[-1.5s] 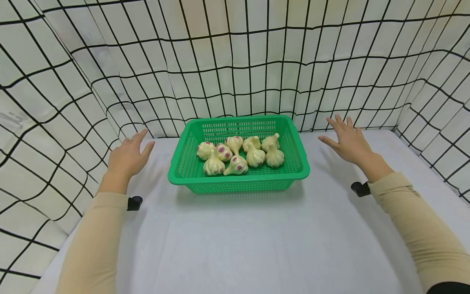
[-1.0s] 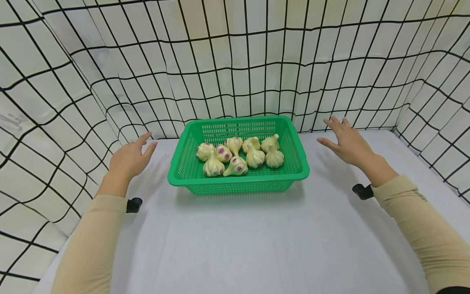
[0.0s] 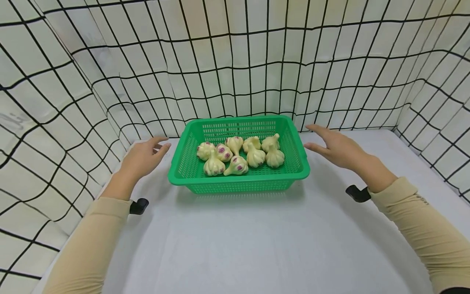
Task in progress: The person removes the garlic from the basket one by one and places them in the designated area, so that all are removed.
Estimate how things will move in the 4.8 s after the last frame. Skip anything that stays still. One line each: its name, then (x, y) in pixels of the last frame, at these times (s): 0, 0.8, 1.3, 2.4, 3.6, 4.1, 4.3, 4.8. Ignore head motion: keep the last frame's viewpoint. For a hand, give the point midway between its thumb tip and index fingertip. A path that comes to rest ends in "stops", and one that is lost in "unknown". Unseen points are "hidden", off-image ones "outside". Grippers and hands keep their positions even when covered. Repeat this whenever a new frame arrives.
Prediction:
left hand: (161, 141) (168, 149) stops
right hand: (296, 135) (271, 139) (260, 146) (261, 150) (264, 161) stops

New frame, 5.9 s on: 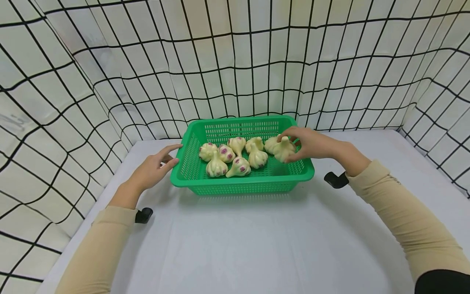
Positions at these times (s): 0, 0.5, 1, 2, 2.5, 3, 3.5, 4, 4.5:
white garlic bulb: (284, 150) (294, 145) (308, 141) (337, 134) (346, 137) (354, 137) (357, 139) (359, 142) (358, 144)
right hand: (272, 152) (283, 147) (297, 143) (325, 136) (333, 137) (341, 136) (345, 138) (349, 140) (350, 141)

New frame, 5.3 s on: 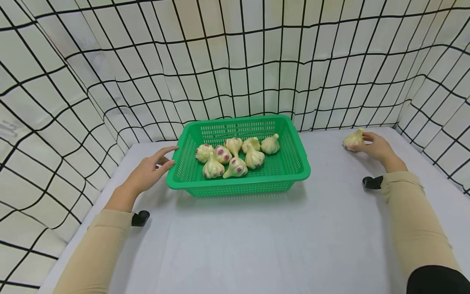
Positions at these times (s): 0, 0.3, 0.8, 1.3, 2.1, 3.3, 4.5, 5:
right hand: (346, 139) (351, 139) (358, 134) (353, 132) (329, 130) (286, 130) (260, 138) (259, 142)

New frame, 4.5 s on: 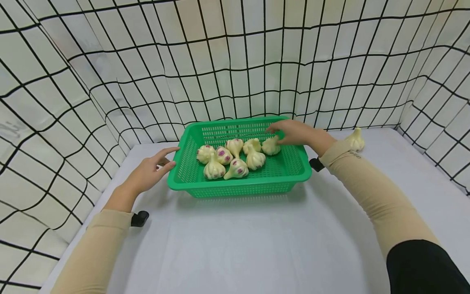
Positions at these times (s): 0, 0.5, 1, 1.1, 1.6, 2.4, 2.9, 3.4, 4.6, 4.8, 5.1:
white garlic bulb: (271, 146) (271, 146) (271, 146) (272, 148) (273, 150) (271, 145) (272, 142) (275, 140) (300, 134) (308, 134) (317, 135)
right hand: (261, 139) (260, 143) (261, 148) (262, 148) (263, 151) (261, 147) (262, 145) (266, 142) (290, 135) (297, 135) (307, 135)

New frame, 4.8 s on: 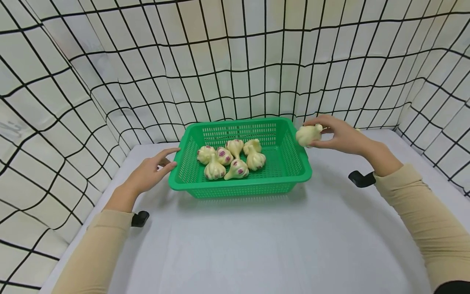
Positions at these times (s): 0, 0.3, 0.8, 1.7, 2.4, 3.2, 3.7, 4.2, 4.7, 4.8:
white garlic bulb: (308, 135) (317, 136) (339, 135) (360, 142) (380, 140) (378, 144) stops
right hand: (297, 136) (307, 136) (328, 135) (350, 141) (368, 136) (370, 137) stops

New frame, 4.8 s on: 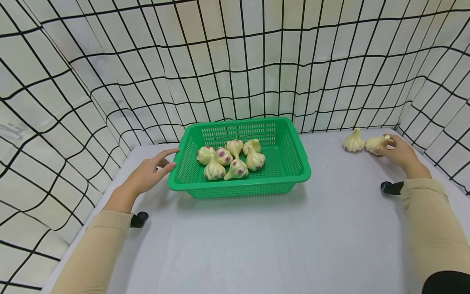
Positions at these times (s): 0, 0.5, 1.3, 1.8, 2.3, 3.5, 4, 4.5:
right hand: (370, 139) (376, 143) (380, 133) (368, 125) (348, 123) (301, 120) (285, 116) (269, 112)

